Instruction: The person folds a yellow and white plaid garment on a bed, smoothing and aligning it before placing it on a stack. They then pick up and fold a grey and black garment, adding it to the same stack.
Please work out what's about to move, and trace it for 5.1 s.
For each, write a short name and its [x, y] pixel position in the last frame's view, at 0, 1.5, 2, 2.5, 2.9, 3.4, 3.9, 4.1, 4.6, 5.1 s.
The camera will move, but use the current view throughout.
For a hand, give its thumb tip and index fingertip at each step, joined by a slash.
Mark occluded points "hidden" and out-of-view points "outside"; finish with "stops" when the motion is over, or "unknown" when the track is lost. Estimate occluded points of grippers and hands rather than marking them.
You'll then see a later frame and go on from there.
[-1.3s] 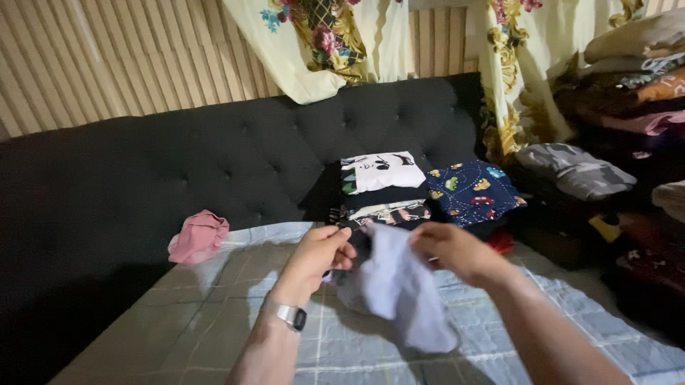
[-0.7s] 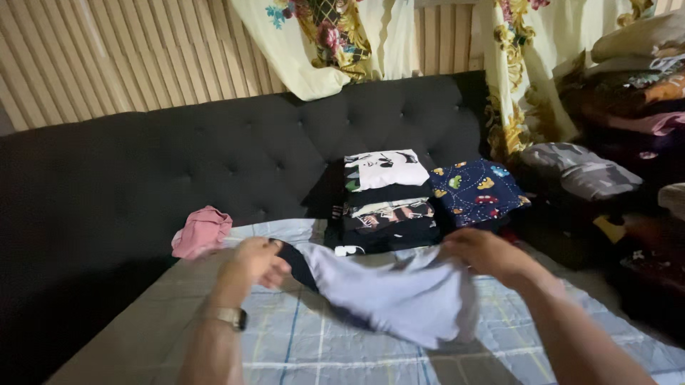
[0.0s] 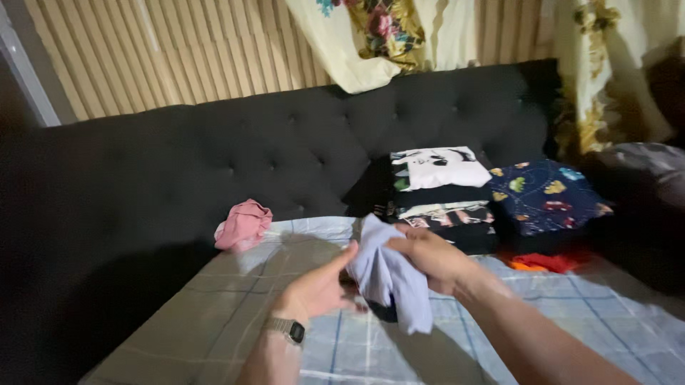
light lavender garment: [390, 273] [318, 202] [224, 233] hidden hidden hidden hidden hidden hidden hidden
pink garment: [244, 226] [278, 194] [159, 221] outside hidden hidden hidden hidden hidden hidden
left hand: [355, 248]/[376, 258] [274, 190]/[287, 191] [214, 247]/[190, 210] outside [324, 305]/[299, 265] [412, 228]/[392, 241] [386, 174]/[386, 191] [409, 172]/[407, 184] [383, 192]/[377, 206] [378, 180]/[385, 195]
right hand: [390, 245]/[379, 239] [317, 185]/[307, 178] [195, 214]/[192, 215] outside [378, 258]/[391, 279] [513, 229]/[508, 232] [504, 173]/[502, 190] [485, 167]/[477, 187] [481, 161]/[485, 168] [439, 185]/[424, 162]

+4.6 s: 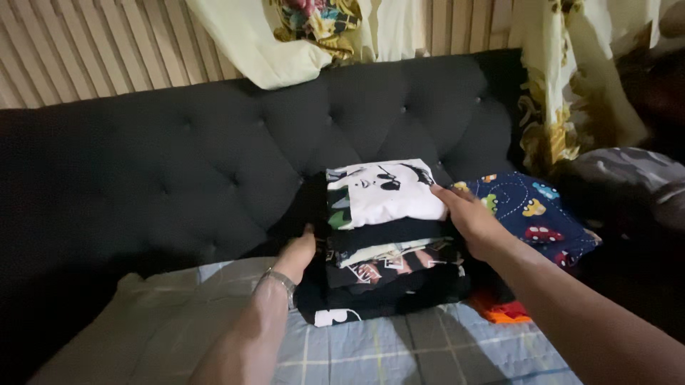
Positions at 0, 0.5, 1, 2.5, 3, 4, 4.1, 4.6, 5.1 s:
folded white face-print shirt with camouflage: [384, 192] [383, 196] [429, 309] outside outside outside outside outside outside
left hand: [314, 221]/[309, 235] [301, 210]/[315, 228] [361, 309]/[383, 303] outside outside outside outside outside/[628, 383] outside
right hand: [435, 183]/[441, 188] [382, 223]/[359, 190] outside/[393, 348] outside outside outside outside outside outside

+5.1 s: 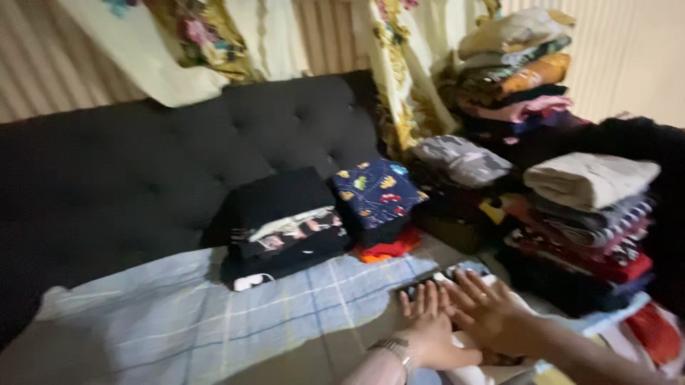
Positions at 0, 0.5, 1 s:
folded white face-print shirt with camouflage: [460, 321] [447, 311] [447, 311]
left hand: [478, 361]/[437, 288] [345, 248]/[338, 247] [313, 249]/[310, 256]
right hand: [468, 333]/[453, 304] [359, 229]/[359, 224] [289, 227]/[278, 197]

